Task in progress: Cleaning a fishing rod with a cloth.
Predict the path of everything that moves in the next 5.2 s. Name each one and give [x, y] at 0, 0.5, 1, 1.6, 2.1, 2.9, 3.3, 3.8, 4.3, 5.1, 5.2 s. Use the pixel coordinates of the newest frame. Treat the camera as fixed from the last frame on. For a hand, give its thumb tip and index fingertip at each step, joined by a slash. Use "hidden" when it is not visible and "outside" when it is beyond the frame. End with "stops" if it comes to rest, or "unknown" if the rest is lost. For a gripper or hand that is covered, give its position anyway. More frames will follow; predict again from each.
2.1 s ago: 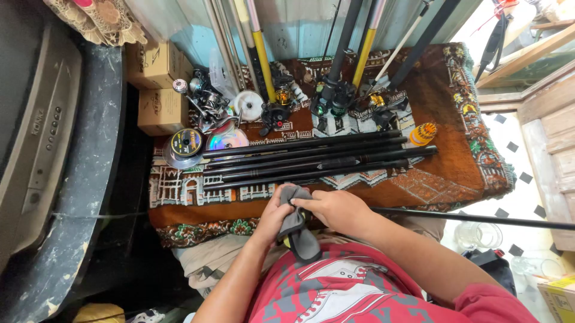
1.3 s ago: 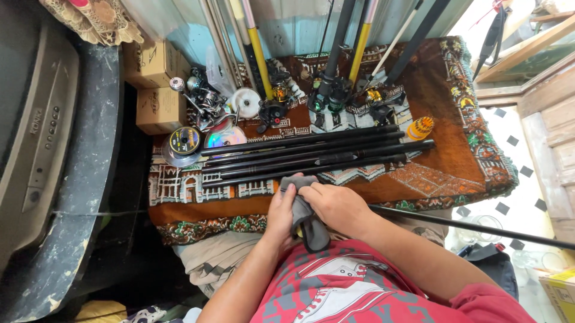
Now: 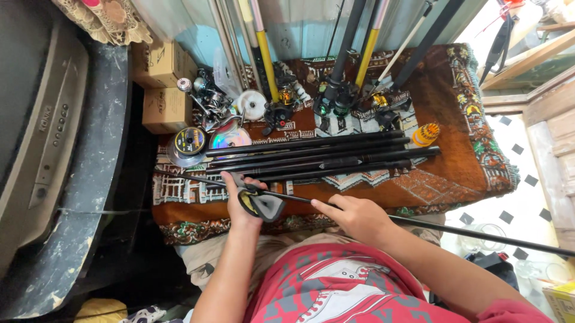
long black fishing rod section: [368, 214] [365, 218] [363, 218] [362, 216] [362, 208] [348, 192] [339, 186] [335, 180] [339, 189] [355, 201] [356, 203]
gray and yellow cloth: [257, 199] [268, 203] [287, 209] [290, 206] [264, 198] [264, 185] [283, 185] [290, 186] [309, 198] [302, 202] [300, 202]
left hand: [220, 172]/[240, 177] [232, 170]/[251, 178] [256, 176]/[273, 183] [262, 175]/[283, 187] [226, 172]/[247, 179] [228, 158]/[256, 161] [246, 152]/[273, 154] [256, 158]/[278, 152] [292, 170]/[295, 161] [285, 175]/[286, 170] [286, 166]/[280, 172]
right hand: [332, 215]/[314, 202] [327, 217]/[305, 205] [325, 214]/[296, 199] [318, 211]/[296, 197] [329, 210]/[308, 197] [340, 195]/[318, 184] [333, 190]/[317, 178] [326, 182]/[310, 172] [323, 190]/[310, 180] [320, 196]/[303, 186] [322, 198]/[303, 187]

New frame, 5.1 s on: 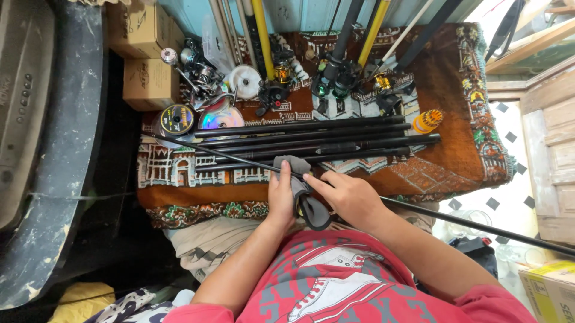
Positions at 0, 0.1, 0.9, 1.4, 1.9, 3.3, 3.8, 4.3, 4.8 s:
long black fishing rod section: [359, 193] [360, 195] [335, 195] [355, 203] [355, 202] [356, 198] [382, 205] [408, 209] [427, 216]
gray and yellow cloth: [302, 191] [300, 191] [300, 197] [297, 196] [297, 197] [300, 193] [288, 187] [278, 182] [270, 181]
left hand: [286, 163]/[286, 157] [287, 154]/[280, 159] [263, 159]/[284, 162] [253, 159]/[276, 165] [254, 161]/[275, 168] [261, 156]/[282, 163] [248, 157]/[268, 157] [240, 158]/[259, 160] [228, 160]/[249, 153]
right hand: [322, 186]/[304, 175] [324, 188]/[305, 177] [323, 197]/[304, 186] [329, 201]/[306, 188] [329, 198]/[307, 189] [331, 193]/[311, 180] [333, 196]/[312, 183] stops

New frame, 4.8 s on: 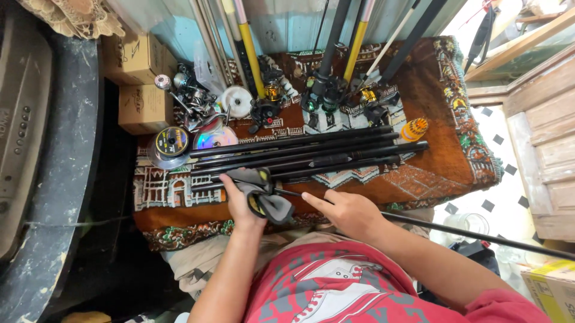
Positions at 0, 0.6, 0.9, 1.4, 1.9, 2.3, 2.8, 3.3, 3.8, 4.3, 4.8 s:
long black fishing rod section: [413, 222] [443, 230] [456, 228] [458, 225] [434, 220] [406, 213] [367, 206] [363, 204] [364, 208] [380, 210] [406, 217]
gray and yellow cloth: [261, 195] [282, 201] [288, 205] [288, 206] [260, 193] [262, 194] [253, 192] [270, 193] [297, 208] [290, 204] [295, 205]
left hand: [218, 177]/[239, 169] [245, 176]/[265, 173] [273, 184]/[274, 179] [269, 186]/[268, 176] [237, 174]/[240, 170] [236, 168]/[245, 168] [225, 170]/[233, 170] [242, 167]/[252, 166] [274, 177]/[280, 175] [266, 167]/[270, 175] [268, 175]/[279, 178]
right hand: [325, 207]/[303, 194] [312, 203]/[289, 192] [313, 203]/[291, 195] [318, 198]/[296, 187] [321, 203]/[302, 192] [327, 204]/[304, 191] [332, 205]/[309, 194] [327, 200]/[304, 190] [319, 203]/[297, 192] stops

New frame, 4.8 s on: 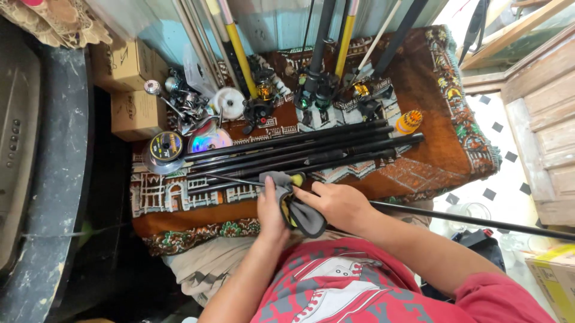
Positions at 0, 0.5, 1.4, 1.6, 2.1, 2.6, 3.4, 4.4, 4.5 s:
long black fishing rod section: [404, 209] [442, 214] [424, 207] [418, 211] [388, 207] [364, 203] [363, 201] [360, 200] [366, 201]
gray and yellow cloth: [294, 204] [290, 204] [259, 195] [291, 202] [294, 204] [289, 203] [266, 196] [259, 193] [262, 193]
left hand: [265, 175]/[276, 177] [262, 172]/[276, 174] [227, 174]/[244, 173] [271, 175]/[280, 183] [271, 177]/[279, 179] [267, 175]/[276, 180] [237, 173]/[248, 170] [224, 172]/[240, 169] [230, 172]/[243, 169]

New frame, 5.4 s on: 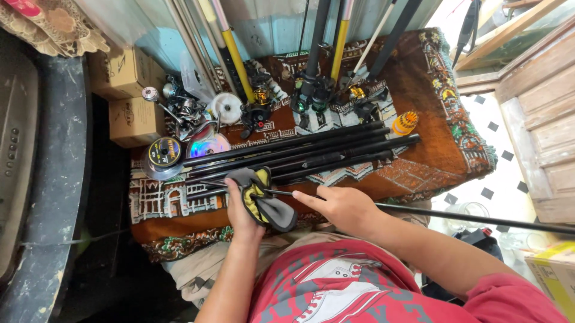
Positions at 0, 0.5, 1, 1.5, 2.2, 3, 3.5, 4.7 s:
long black fishing rod section: [409, 210] [440, 214] [440, 213] [452, 216] [449, 218] [421, 211] [417, 216] [365, 205]
gray and yellow cloth: [262, 198] [270, 203] [267, 205] [289, 210] [285, 206] [273, 201] [256, 202] [276, 201]
left hand: [223, 179]/[243, 175] [223, 183]/[248, 176] [221, 184]/[252, 176] [260, 191]/[276, 186] [260, 184]/[271, 183] [249, 179]/[255, 174] [226, 180]/[242, 186] [253, 176]/[262, 178]
right hand: [321, 201]/[294, 193] [317, 202]/[290, 193] [315, 203]/[288, 195] [305, 202]/[284, 195] [308, 201]/[285, 192] [315, 193]/[292, 182] [319, 210]/[295, 200] [309, 203]/[284, 192]

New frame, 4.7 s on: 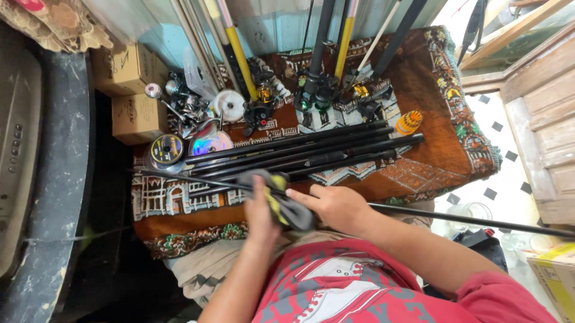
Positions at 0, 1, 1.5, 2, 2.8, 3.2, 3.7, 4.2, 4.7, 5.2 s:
long black fishing rod section: [368, 205] [362, 201] [384, 206] [407, 210] [443, 220] [451, 220] [458, 219] [460, 214] [458, 228] [419, 209]
gray and yellow cloth: [279, 200] [262, 195] [259, 194] [257, 198] [277, 205] [284, 210] [292, 209] [293, 209] [301, 215] [243, 190]
left hand: [256, 174]/[265, 177] [228, 176]/[245, 173] [227, 171]/[246, 173] [221, 173]/[242, 180] [250, 174]/[269, 187] [261, 179]/[275, 190] [271, 188]/[276, 184] [266, 187]/[284, 183] [288, 188]/[289, 183] [210, 170]/[227, 170]
right hand: [311, 203]/[287, 191] [322, 202]/[296, 192] [323, 203]/[297, 193] [321, 205]/[295, 195] [311, 208]/[287, 198] [312, 211]/[286, 202] [313, 209]/[286, 200] [308, 205]/[288, 195] [302, 201]/[297, 195] [318, 199]/[299, 190]

